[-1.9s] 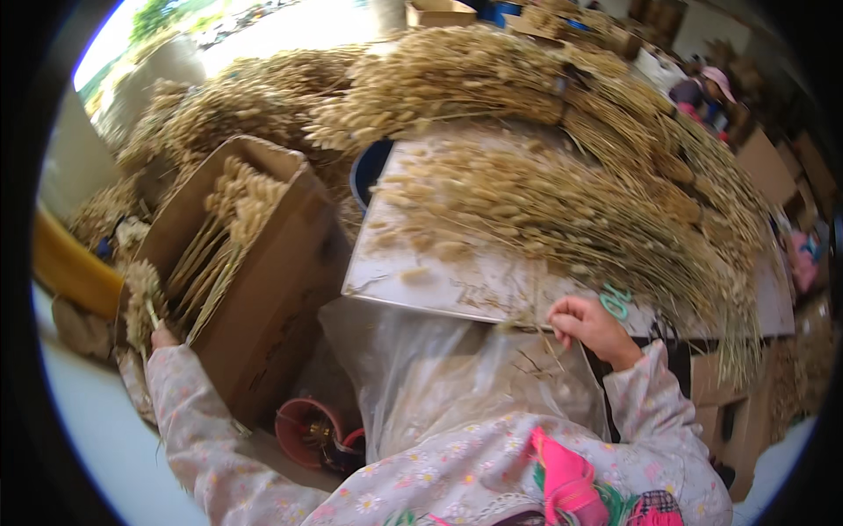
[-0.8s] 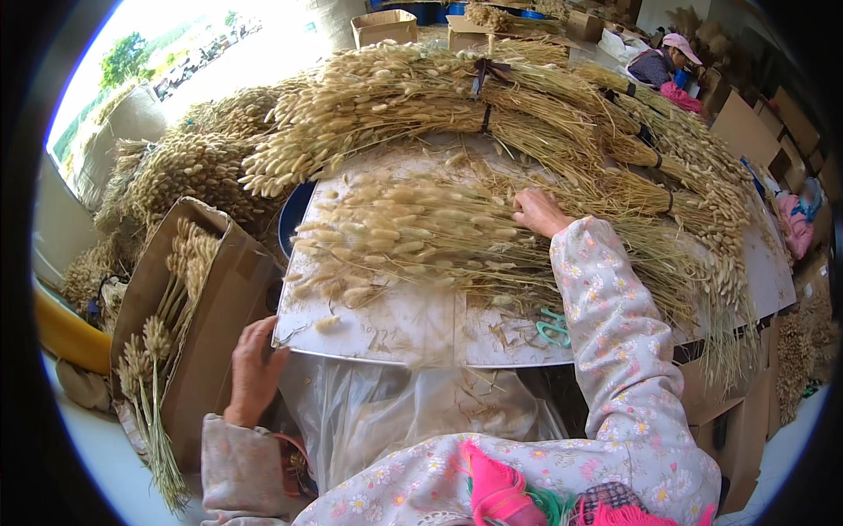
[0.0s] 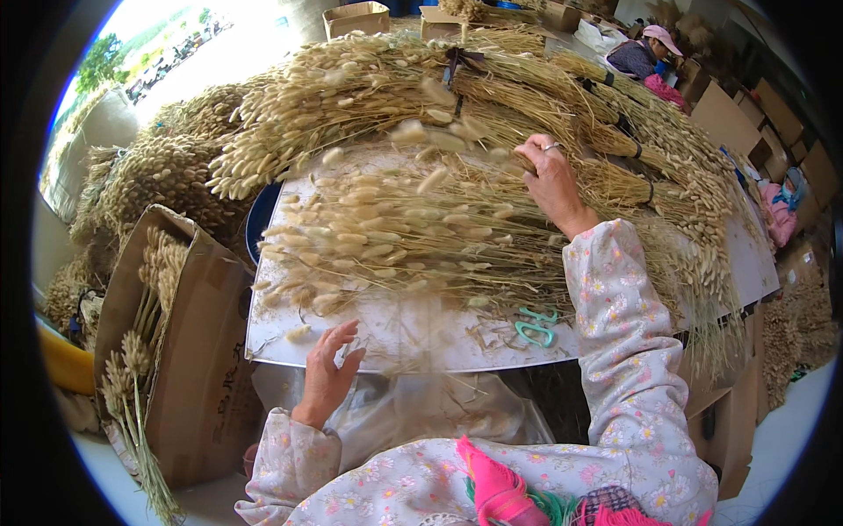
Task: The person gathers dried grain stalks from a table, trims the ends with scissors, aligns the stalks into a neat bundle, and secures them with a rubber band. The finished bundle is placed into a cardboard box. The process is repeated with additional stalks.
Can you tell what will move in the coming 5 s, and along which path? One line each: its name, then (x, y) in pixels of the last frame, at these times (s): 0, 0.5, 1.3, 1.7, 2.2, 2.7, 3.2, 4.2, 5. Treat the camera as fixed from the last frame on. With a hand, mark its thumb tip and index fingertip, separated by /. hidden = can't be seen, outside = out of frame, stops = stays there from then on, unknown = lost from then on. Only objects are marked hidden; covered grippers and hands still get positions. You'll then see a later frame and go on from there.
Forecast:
loose bunch of dried grain stalks: (487, 149) (514, 118) (499, 237) (456, 252) (406, 258) (379, 290) (363, 352) (375, 336) (382, 332)
left hand: (362, 355)/(356, 322) (405, 319)/(404, 297) (428, 234)/(448, 225) (398, 236)/(415, 225) (308, 237)/(322, 219) (261, 265)/(276, 271) (236, 349)/(275, 374) (266, 292)/(282, 292) (279, 301)/(298, 306)
right hand: (526, 166)/(521, 154) (535, 138)/(544, 136) (470, 253)/(470, 240) (495, 251)/(494, 241) (564, 253)/(563, 240) (578, 297)/(572, 255) (446, 317)/(443, 314) (306, 296)/(295, 290) (476, 266)/(495, 217)

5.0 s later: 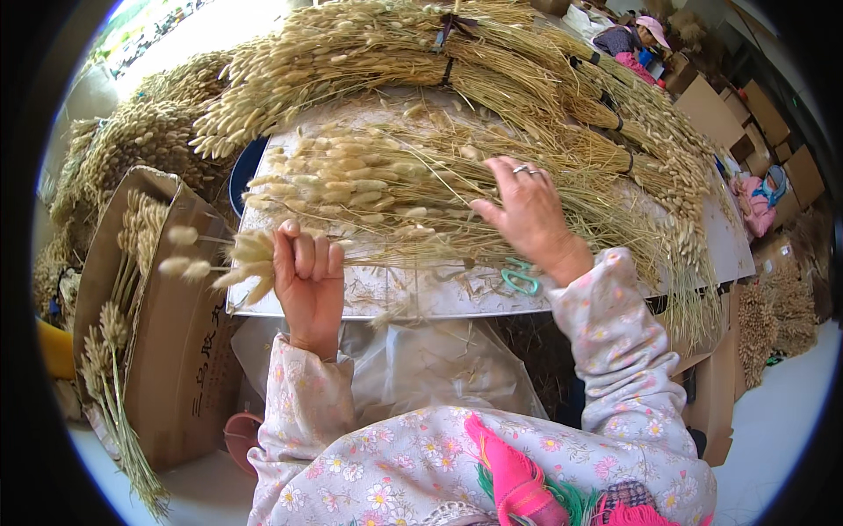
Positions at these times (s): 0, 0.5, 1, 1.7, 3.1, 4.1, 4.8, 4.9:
loose bunch of dried grain stalks: (375, 263) (385, 260) (391, 249) (394, 243) (383, 268) (365, 283) (389, 303) (387, 304)
left hand: (270, 232)/(291, 234) (294, 227)/(314, 233) (309, 215)/(329, 220) (312, 213)/(331, 216) (264, 233)/(289, 249) (270, 243)/(296, 269) (305, 315)/(299, 285) (291, 311)/(300, 309)
right hand: (467, 205)/(486, 160) (471, 186)/(475, 189) (473, 174)/(475, 183) (535, 160)/(536, 174) (476, 142)/(459, 158) (443, 308)/(441, 286) (341, 301)/(334, 263) (345, 309)/(334, 268)

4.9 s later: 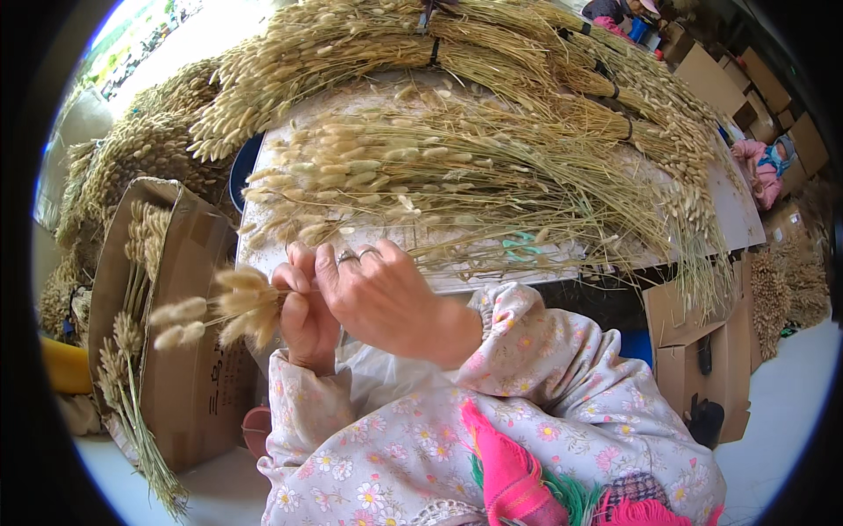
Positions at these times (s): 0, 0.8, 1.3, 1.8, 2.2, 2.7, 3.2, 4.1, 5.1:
loose bunch of dried grain stalks: (382, 279) (353, 307) (343, 323) (338, 324) (324, 343) (320, 360) (246, 377) (318, 245) (348, 228)
left hand: (287, 291)/(297, 290) (217, 319)/(274, 344) (198, 328)/(244, 355) (197, 331)/(236, 358) (201, 352)/(240, 375) (195, 365)/(239, 388) (124, 387)/(159, 405) (193, 168)/(232, 224) (252, 133)/(298, 112)
right hand: (341, 287)/(328, 247) (554, 207)/(560, 204) (549, 217)/(545, 193) (579, 222)/(583, 222) (638, 143)/(643, 143) (552, 210)/(541, 158) (559, 196)/(542, 152) (356, 279)/(362, 278) (454, 295)/(450, 297)

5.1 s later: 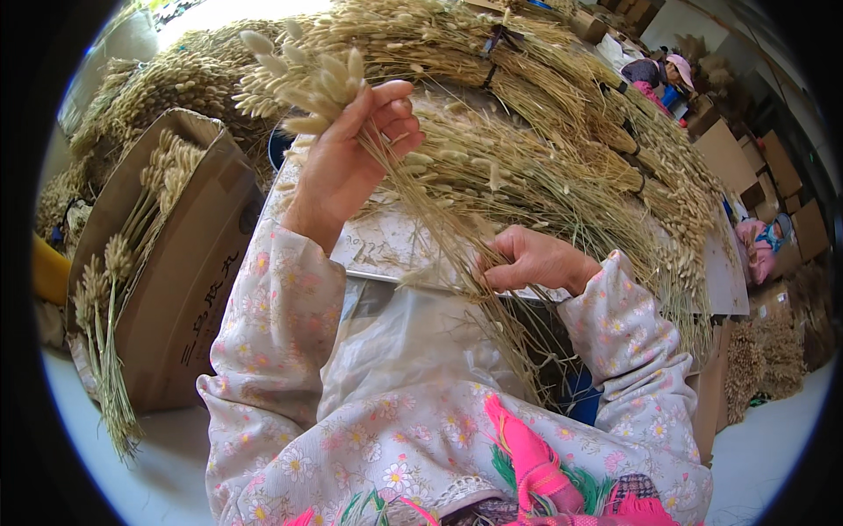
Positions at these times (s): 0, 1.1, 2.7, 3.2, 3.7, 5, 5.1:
loose bunch of dried grain stalks: (415, 197) (383, 196) (412, 185) (415, 195) (425, 198) stops
left hand: (358, 88)/(405, 86) (301, 83)/(333, 77) (351, 94)/(381, 88) (340, 68)/(375, 61) (366, 59)/(407, 58) (356, 58)/(398, 59) (355, 60)/(396, 60)
right hand: (483, 283)/(477, 285) (556, 377)/(556, 350) (478, 243)/(468, 225) (525, 335)/(533, 319) (472, 228)/(460, 227) (485, 280)/(495, 263) (466, 277)/(477, 260)

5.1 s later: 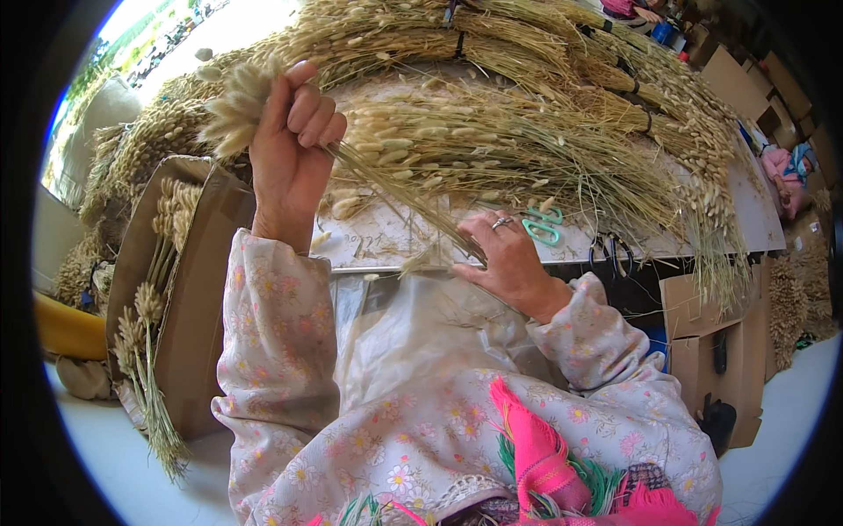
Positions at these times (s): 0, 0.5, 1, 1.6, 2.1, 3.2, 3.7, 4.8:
left hand: (277, 79)/(309, 66) (271, 90)/(300, 77) (268, 89)/(298, 75) (298, 84)/(330, 72) (302, 90)/(334, 82) (307, 85)/(339, 72) (317, 86)/(352, 77) (321, 80)/(354, 70)
right hand: (460, 254)/(467, 234) (495, 232)/(482, 242) (531, 273)/(538, 276) (445, 230)/(449, 218) (446, 223)/(471, 237) (499, 234)/(493, 234) (433, 220)/(456, 222) (455, 247)/(455, 230)

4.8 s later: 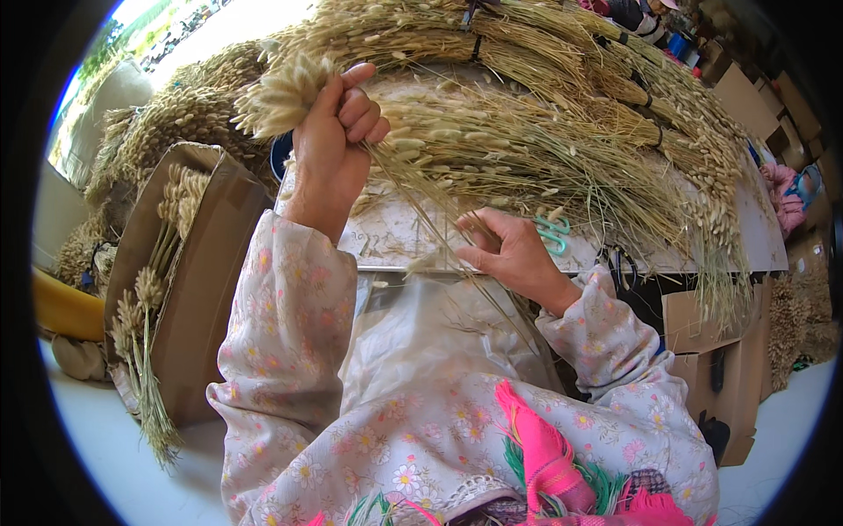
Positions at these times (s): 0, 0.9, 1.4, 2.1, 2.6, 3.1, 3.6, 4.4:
loose bunch of dried grain stalks: (415, 188) (418, 182) (404, 189) (403, 193) (397, 199) (395, 198) (386, 193) (401, 191)
left hand: (338, 75)/(373, 68) (340, 76)/(376, 70) (304, 78)/(342, 69) (267, 76)/(293, 69) (274, 76)/(300, 72) (262, 76)/(285, 75) (262, 73)/(288, 62) (314, 59)/(357, 50)
right hand: (462, 252)/(464, 234) (480, 227)/(480, 239) (530, 286)/(535, 283) (518, 225)/(500, 247) (496, 263)/(495, 258) (496, 260)/(495, 258) (515, 253)/(509, 265) (455, 237)/(448, 239)

